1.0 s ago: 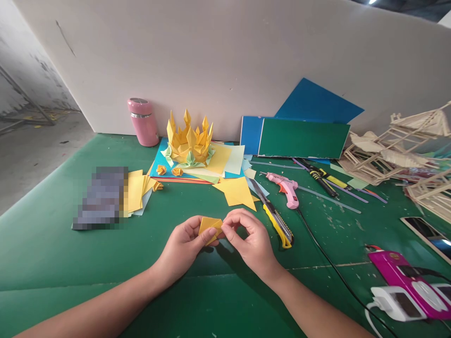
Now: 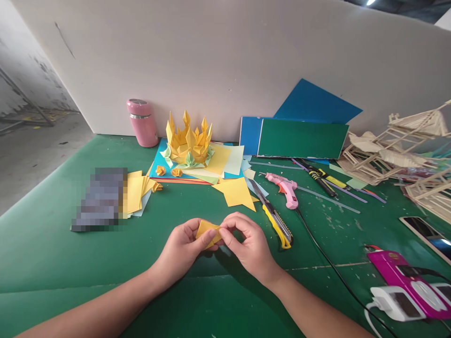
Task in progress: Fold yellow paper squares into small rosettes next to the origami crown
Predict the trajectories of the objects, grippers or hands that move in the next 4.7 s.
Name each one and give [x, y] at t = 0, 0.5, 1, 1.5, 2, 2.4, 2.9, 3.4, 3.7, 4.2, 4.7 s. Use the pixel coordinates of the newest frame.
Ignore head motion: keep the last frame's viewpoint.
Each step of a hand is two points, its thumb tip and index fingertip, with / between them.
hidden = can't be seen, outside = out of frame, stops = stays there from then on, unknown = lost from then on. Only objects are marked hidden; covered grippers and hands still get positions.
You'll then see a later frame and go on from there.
folded yellow paper square: [209, 232] [212, 235] [214, 227] [219, 230] [220, 232] [221, 233] [220, 230] [222, 231] [223, 232] stops
left hand: [221, 230]/[216, 236] [219, 228]/[215, 225] [216, 222]/[215, 236] [216, 224]/[219, 241] [216, 227]/[222, 241] [218, 232]/[224, 237] [221, 237]/[227, 232] [221, 237]/[229, 236] [222, 235]/[230, 236] [223, 234]/[231, 234] [221, 235]/[229, 230]
right hand: [223, 228]/[222, 238] [221, 233]/[217, 231] [221, 234]/[212, 235] [221, 238]/[216, 237] [223, 240]/[220, 242] [222, 239]/[223, 241] [222, 228]/[224, 235] [222, 229]/[226, 236] [222, 228]/[225, 237] [221, 230]/[225, 237] [220, 228]/[226, 230]

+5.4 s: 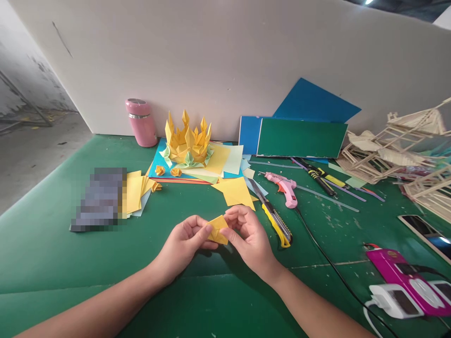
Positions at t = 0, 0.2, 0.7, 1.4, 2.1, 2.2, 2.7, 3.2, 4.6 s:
folded yellow paper square: [218, 230] [216, 231] [212, 224] [214, 225] [214, 227] [215, 227] [215, 226] [217, 227] [215, 231]
left hand: [219, 224]/[210, 232] [220, 227]/[214, 233] [217, 221]/[218, 231] [219, 225]/[219, 236] [223, 226]/[221, 239] [224, 228]/[223, 238] [224, 232]/[223, 238] [224, 232]/[220, 239] [220, 234]/[210, 234]
right hand: [222, 228]/[226, 216] [222, 230]/[226, 235] [220, 230]/[214, 231] [223, 229]/[220, 236] [220, 233]/[217, 240] [221, 232]/[220, 240] [223, 229]/[222, 236] [223, 230]/[224, 220] [220, 234]/[223, 239]

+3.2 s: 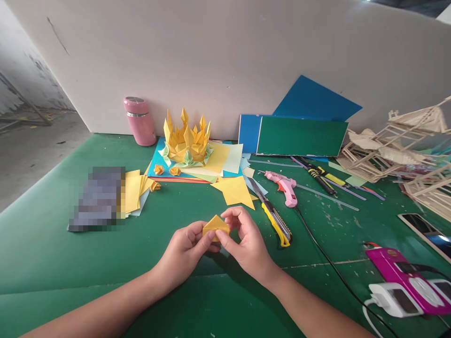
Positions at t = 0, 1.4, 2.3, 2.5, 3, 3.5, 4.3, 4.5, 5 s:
folded yellow paper square: [216, 227] [214, 230] [212, 221] [213, 221] [210, 220] [210, 221] [210, 228] stops
left hand: [222, 232]/[219, 239] [219, 234]/[209, 234] [217, 224]/[216, 223] [214, 221]/[213, 217] [211, 220]/[209, 221] [211, 219]/[218, 217] [220, 228]/[219, 229] [222, 230]/[218, 232] [219, 228]/[218, 229]
right hand: [222, 230]/[223, 219] [219, 233]/[222, 239] [215, 237]/[214, 232] [217, 234]/[217, 232] [218, 229]/[217, 225] [219, 229]/[215, 226] [224, 226]/[228, 237] [224, 228]/[231, 240] [221, 228]/[227, 239]

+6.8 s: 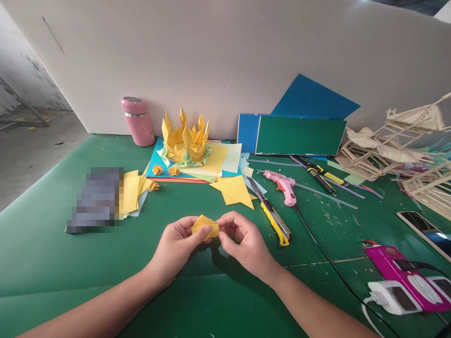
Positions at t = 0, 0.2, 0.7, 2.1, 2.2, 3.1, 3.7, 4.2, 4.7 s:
folded yellow paper square: [206, 227] [205, 227] [216, 222] [217, 227] [218, 227] [222, 231] [211, 224] stops
left hand: [214, 225]/[213, 226] [214, 228]/[207, 225] [215, 224]/[210, 224] [219, 230]/[219, 226] [221, 233]/[219, 229] [221, 232]/[218, 235] [215, 223]/[203, 230] [213, 221]/[214, 225] [217, 225]/[217, 228]
right hand: [219, 234]/[217, 230] [214, 238]/[215, 231] [222, 225]/[226, 225] [218, 227]/[219, 235] [218, 227]/[219, 235] [217, 229]/[224, 218] [221, 225]/[221, 233] [217, 231]/[212, 233] [219, 228]/[216, 234]

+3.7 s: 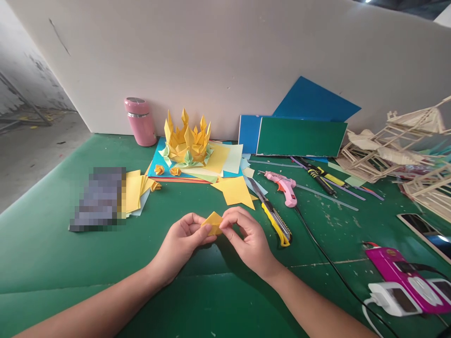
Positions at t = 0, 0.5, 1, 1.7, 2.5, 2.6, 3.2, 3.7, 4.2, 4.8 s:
left hand: [217, 222]/[205, 229] [216, 220]/[216, 225] [219, 224]/[219, 227] [226, 234]/[221, 233] [223, 229]/[222, 234] [224, 230]/[223, 232] [219, 225]/[222, 226] [225, 234]/[221, 230] [226, 234]/[218, 237] [216, 223]/[202, 218]
right hand: [223, 225]/[223, 232] [219, 230]/[214, 232] [221, 227]/[218, 233] [224, 230]/[226, 235] [225, 226]/[229, 232] [225, 226]/[228, 231] [221, 227]/[218, 231] [222, 228]/[221, 231] [220, 233]/[222, 235] [225, 221]/[221, 225]

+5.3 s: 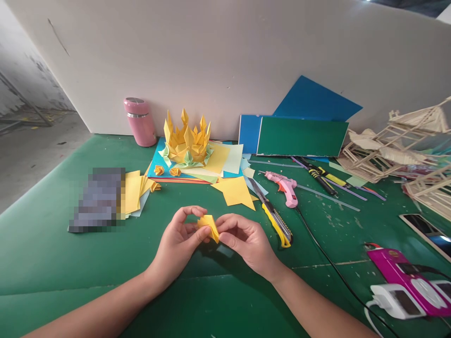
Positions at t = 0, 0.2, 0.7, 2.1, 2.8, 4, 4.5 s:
folded yellow paper square: [209, 227] [210, 228] [211, 228] [218, 236] [214, 233] stops
left hand: [213, 227]/[200, 219] [213, 228]/[201, 219] [213, 228]/[198, 234] [220, 236]/[216, 235] [213, 228]/[210, 234] [214, 229]/[211, 232] [218, 231]/[211, 231]
right hand: [219, 235]/[218, 238] [218, 238]/[219, 243] [216, 242]/[218, 238] [213, 255]/[223, 241] [219, 234]/[217, 233] [213, 236]/[221, 235] [218, 233]/[227, 239]

